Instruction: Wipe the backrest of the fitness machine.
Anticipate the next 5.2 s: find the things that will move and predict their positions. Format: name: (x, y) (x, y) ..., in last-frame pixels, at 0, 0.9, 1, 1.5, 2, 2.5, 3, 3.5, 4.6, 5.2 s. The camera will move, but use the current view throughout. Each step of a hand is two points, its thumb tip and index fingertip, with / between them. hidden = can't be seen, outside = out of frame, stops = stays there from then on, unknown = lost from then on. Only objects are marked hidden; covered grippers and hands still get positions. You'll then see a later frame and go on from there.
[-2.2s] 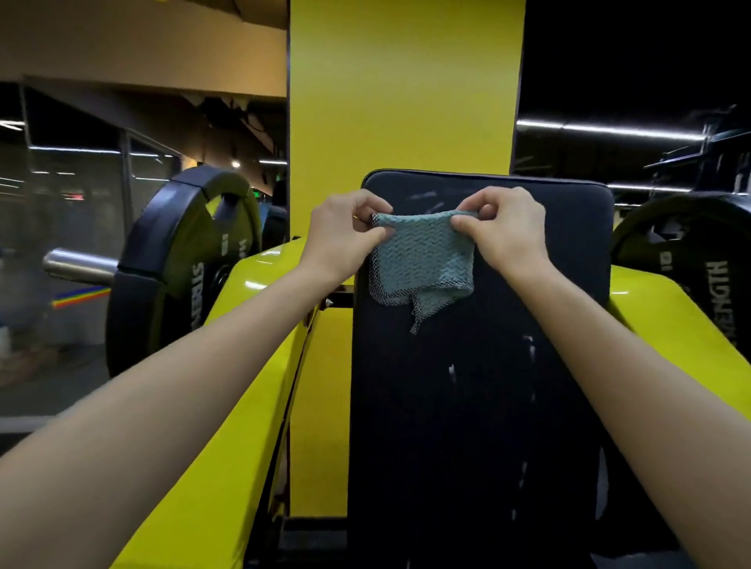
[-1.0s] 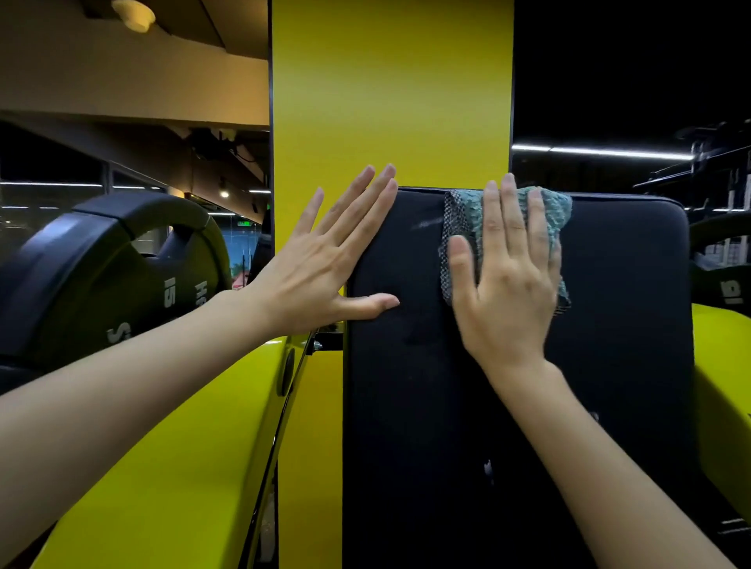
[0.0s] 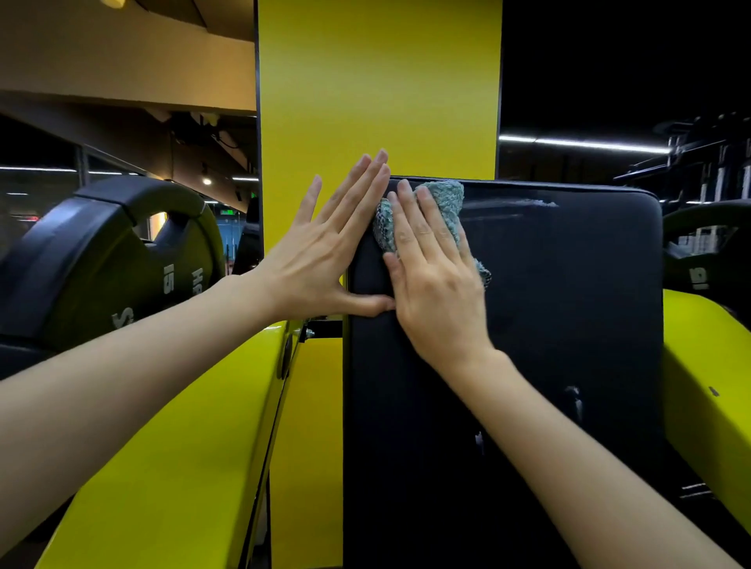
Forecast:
teal cleaning cloth: (428, 223) (482, 208) (524, 209) (418, 229) (409, 193) (424, 236) (458, 256) (462, 198) (520, 233) (547, 270)
left hand: (402, 299)/(384, 169) (400, 306)/(381, 171) (401, 306)/(381, 173) (398, 310)/(380, 170) (390, 322)/(366, 166) (397, 317)/(378, 172) (411, 310)/(391, 172) (429, 304)/(408, 175) (448, 268)/(441, 175) (444, 269)/(440, 177)
right hand: (394, 249)/(402, 195) (462, 232)/(477, 181) (495, 225)/(518, 179) (390, 262)/(398, 206) (384, 211)/(395, 156) (403, 261)/(411, 208) (436, 282)/(448, 232) (440, 220)/(450, 170) (500, 252)/(510, 203) (527, 292)/(541, 244)

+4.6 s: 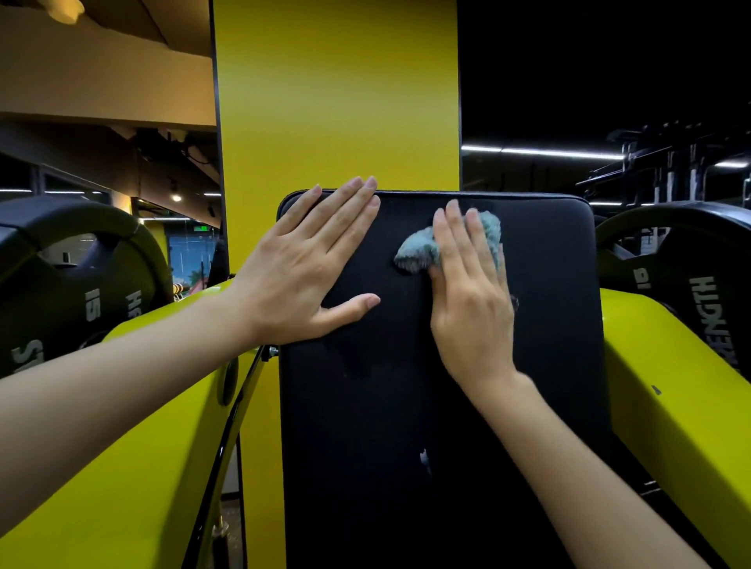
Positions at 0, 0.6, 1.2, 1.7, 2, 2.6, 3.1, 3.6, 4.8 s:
teal cleaning cloth: (455, 243) (485, 279) (548, 214) (521, 219) (546, 216) (534, 204) (432, 212) (524, 200) (538, 275)
left hand: (381, 282)/(371, 188) (379, 283)/(370, 190) (380, 283)/(371, 190) (376, 283)/(373, 194) (378, 284)/(374, 194) (375, 283)/(373, 197) (375, 284)/(374, 196) (376, 284)/(373, 196) (374, 284)/(393, 215)
right hand: (437, 263)/(445, 214) (466, 302)/(478, 254) (530, 225)/(548, 183) (507, 237)/(517, 191) (526, 228)/(546, 188) (527, 221)/(539, 177) (418, 238)/(420, 193) (509, 214)/(521, 178) (525, 300)/(538, 254)

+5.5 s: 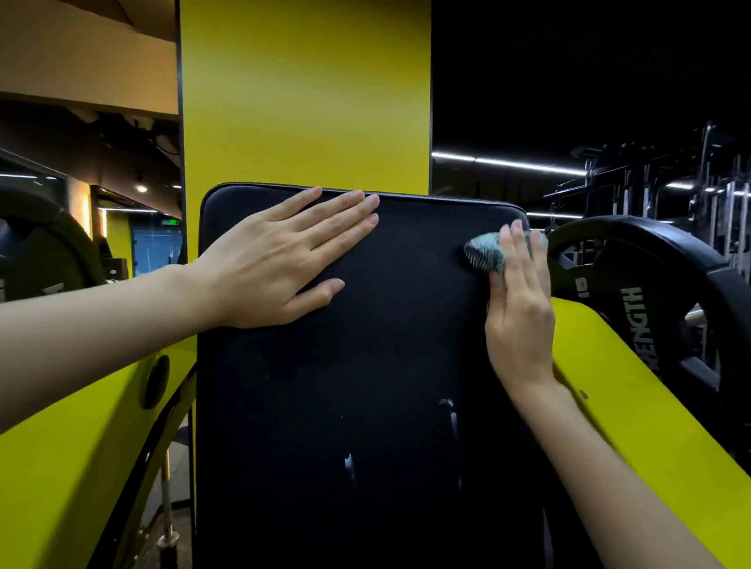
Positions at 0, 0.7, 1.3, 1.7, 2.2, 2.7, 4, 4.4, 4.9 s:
teal cleaning cloth: (500, 251) (503, 224) (488, 282) (448, 292) (478, 310) (326, 307) (232, 426) (225, 368) (231, 384)
left hand: (343, 272)/(371, 205) (345, 273)/(370, 207) (345, 273)/(370, 207) (345, 273)/(370, 209) (283, 280)/(332, 235) (274, 280)/(323, 237) stops
right hand: (496, 271)/(509, 229) (504, 239)/(512, 201) (482, 301)/(488, 257) (434, 314)/(447, 270) (475, 333)/(484, 290) (310, 334)/(322, 287) (223, 452)/(214, 402) (226, 393)/(209, 347) (226, 408)/(207, 361)

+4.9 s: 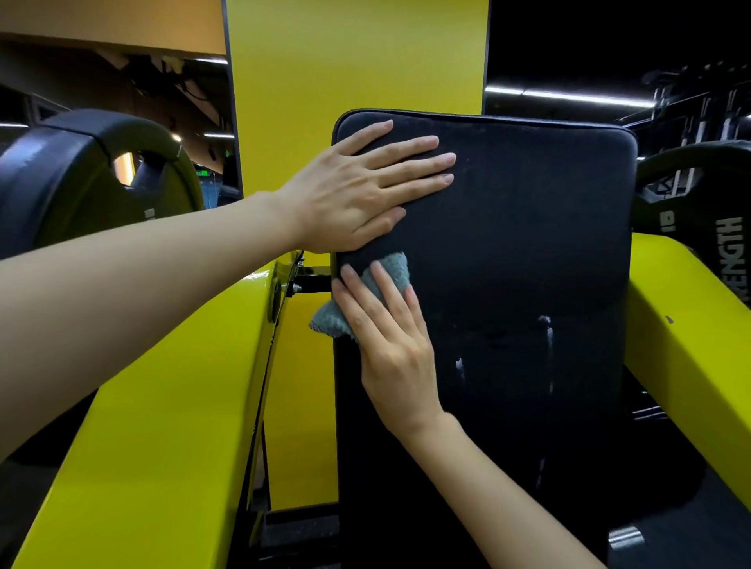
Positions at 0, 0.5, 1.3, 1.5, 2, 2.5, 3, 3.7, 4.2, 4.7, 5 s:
teal cleaning cloth: (364, 296) (461, 295) (427, 311) (528, 290) (427, 302) (565, 290) (476, 349) (549, 353) (584, 258) (590, 339) (603, 253)
left hand: (406, 202)/(446, 165) (405, 211)/(442, 167) (415, 231)/(440, 170) (422, 237)/(445, 173) (423, 234)/(451, 178) (429, 249)/(453, 188) (453, 280)/(480, 221) (457, 285)/(487, 227) stops
right hand: (358, 315)/(345, 274) (474, 319)/(460, 276) (442, 332)/(424, 291) (530, 323)/(532, 274) (424, 326)/(419, 284) (563, 318)/(580, 274) (473, 377)/(478, 333) (536, 380)/(547, 337) (575, 284)/(586, 239) (581, 359)/(587, 320) (608, 271)/(620, 229)

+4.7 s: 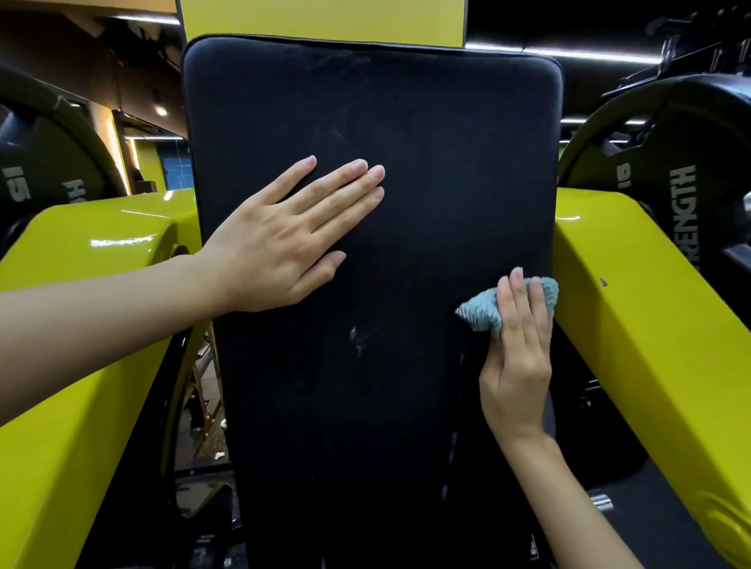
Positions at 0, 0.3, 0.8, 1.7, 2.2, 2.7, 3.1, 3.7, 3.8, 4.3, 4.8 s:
teal cleaning cloth: (509, 304) (526, 207) (508, 332) (487, 325) (493, 295) (404, 320) (438, 317) (428, 322) (430, 322) (244, 361) (415, 337)
left hand: (342, 242)/(372, 179) (342, 242)/(374, 179) (343, 242)/(373, 179) (341, 242)/(374, 179) (342, 243)/(374, 180) (337, 245)/(373, 189) (303, 264)/(350, 216) (301, 263)/(349, 220) (301, 262)/(349, 218) (303, 263)/(352, 224) (300, 274)/(348, 231)
right hand: (501, 325)/(505, 282) (532, 228)/(543, 178) (499, 358)/(505, 313) (483, 350)/(485, 303) (473, 317)/(493, 275) (406, 345)/(405, 297) (419, 340)/(441, 295) (425, 355)/(432, 300) (424, 351)/(436, 299) (241, 380)/(231, 332) (411, 368)/(420, 312)

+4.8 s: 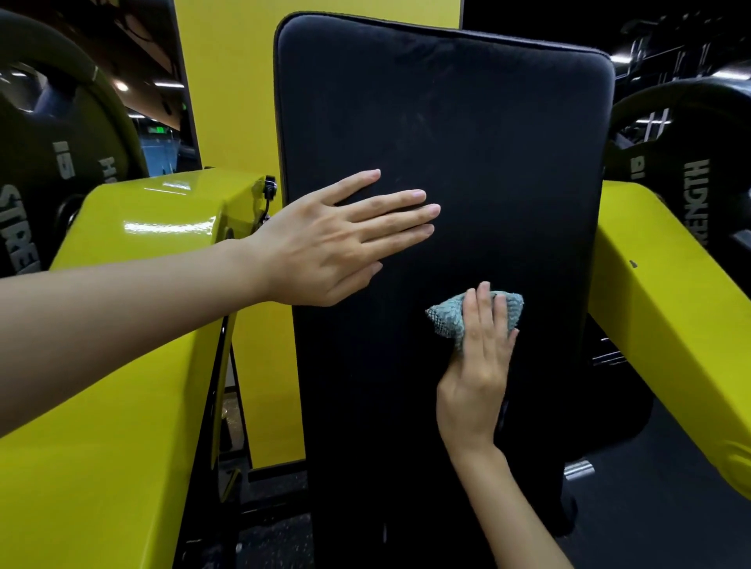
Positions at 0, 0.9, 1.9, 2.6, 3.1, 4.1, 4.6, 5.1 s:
teal cleaning cloth: (475, 316) (335, 436) (399, 359) (432, 378) (488, 350) (494, 361) (520, 336) (534, 385)
left hand: (382, 255)/(428, 214) (375, 275)/(422, 236) (382, 289)/(423, 249) (390, 300)/(432, 258) (399, 310)/(440, 263) (435, 329)/(472, 277) (439, 330)/(474, 279) (447, 340)/(480, 288)
right hand: (470, 345)/(482, 292) (333, 454)/(316, 414) (404, 370)/(403, 327) (432, 393)/(434, 352) (474, 371)/(490, 328) (483, 381)/(497, 340) (526, 349)/(524, 312) (526, 406)/(538, 366)

